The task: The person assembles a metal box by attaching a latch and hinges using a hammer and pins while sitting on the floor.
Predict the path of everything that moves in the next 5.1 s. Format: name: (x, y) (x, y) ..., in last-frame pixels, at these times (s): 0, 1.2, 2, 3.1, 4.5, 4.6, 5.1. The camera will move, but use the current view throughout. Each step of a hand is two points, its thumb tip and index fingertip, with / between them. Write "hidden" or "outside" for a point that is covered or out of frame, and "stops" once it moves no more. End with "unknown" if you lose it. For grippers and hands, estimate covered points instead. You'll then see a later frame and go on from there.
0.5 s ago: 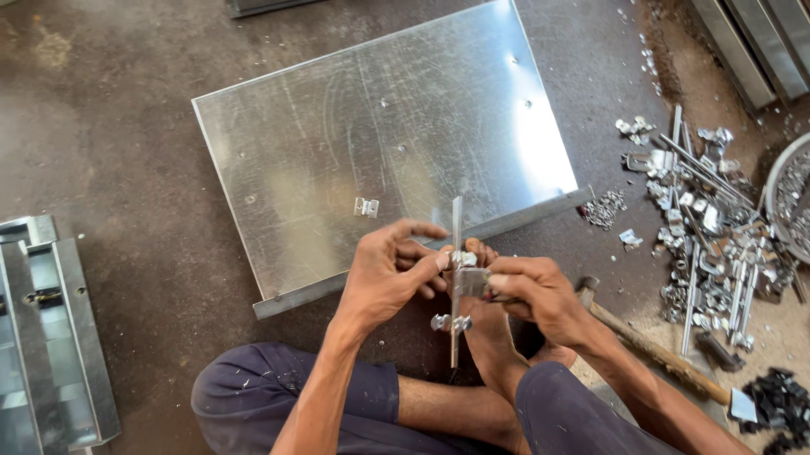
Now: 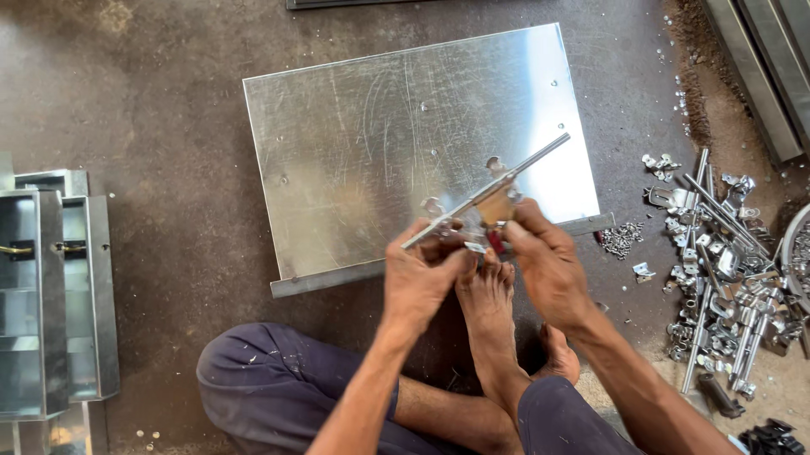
steel sliding bolt latch with hasp: (486, 193) (435, 223) (443, 226) (436, 224) stops
small shiny metal guide bracket: (504, 179) (426, 195) (434, 170) (423, 173) (420, 177) stops
dark red marking pen with white end: hidden hidden hidden (465, 238) (451, 161) (447, 156) (448, 163)
left hand: (467, 253)/(460, 232) (424, 245)/(424, 234) (435, 204)/(414, 145) (437, 239)/(426, 158) stops
right hand: (513, 228)/(489, 222) (471, 230)/(448, 204) (662, 194)/(667, 189) (457, 249)/(452, 234) (452, 162)/(452, 159) (445, 159)/(445, 156) (444, 166)/(442, 159)

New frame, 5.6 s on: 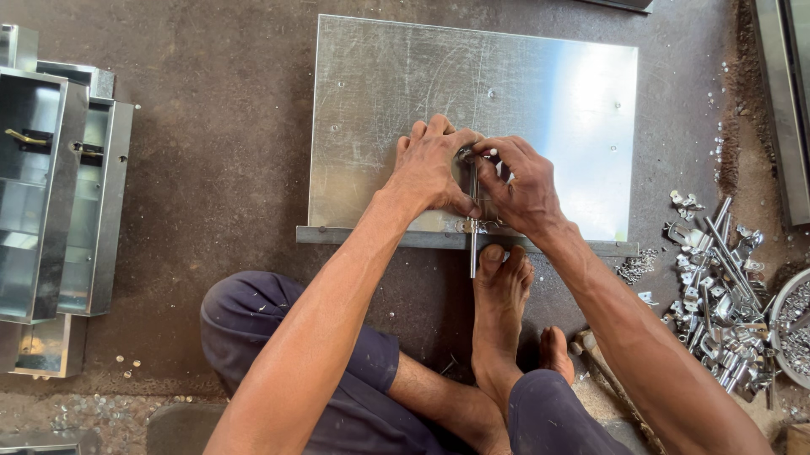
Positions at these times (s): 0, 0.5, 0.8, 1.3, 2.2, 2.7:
dark red marking pen with white end: (487, 153) (547, 235) (543, 233) (538, 232) (528, 229) (531, 213)
left hand: (473, 223)/(480, 144) (478, 222)/(484, 122) (483, 212)/(481, 140) (482, 193)/(474, 180) (503, 229)/(502, 210) (496, 226)/(502, 210)
right hand: (481, 162)/(480, 148) (559, 219)/(544, 222) (552, 216)/(531, 220) (530, 232)/(514, 231) (522, 241)/(526, 223) (526, 221)/(527, 207)

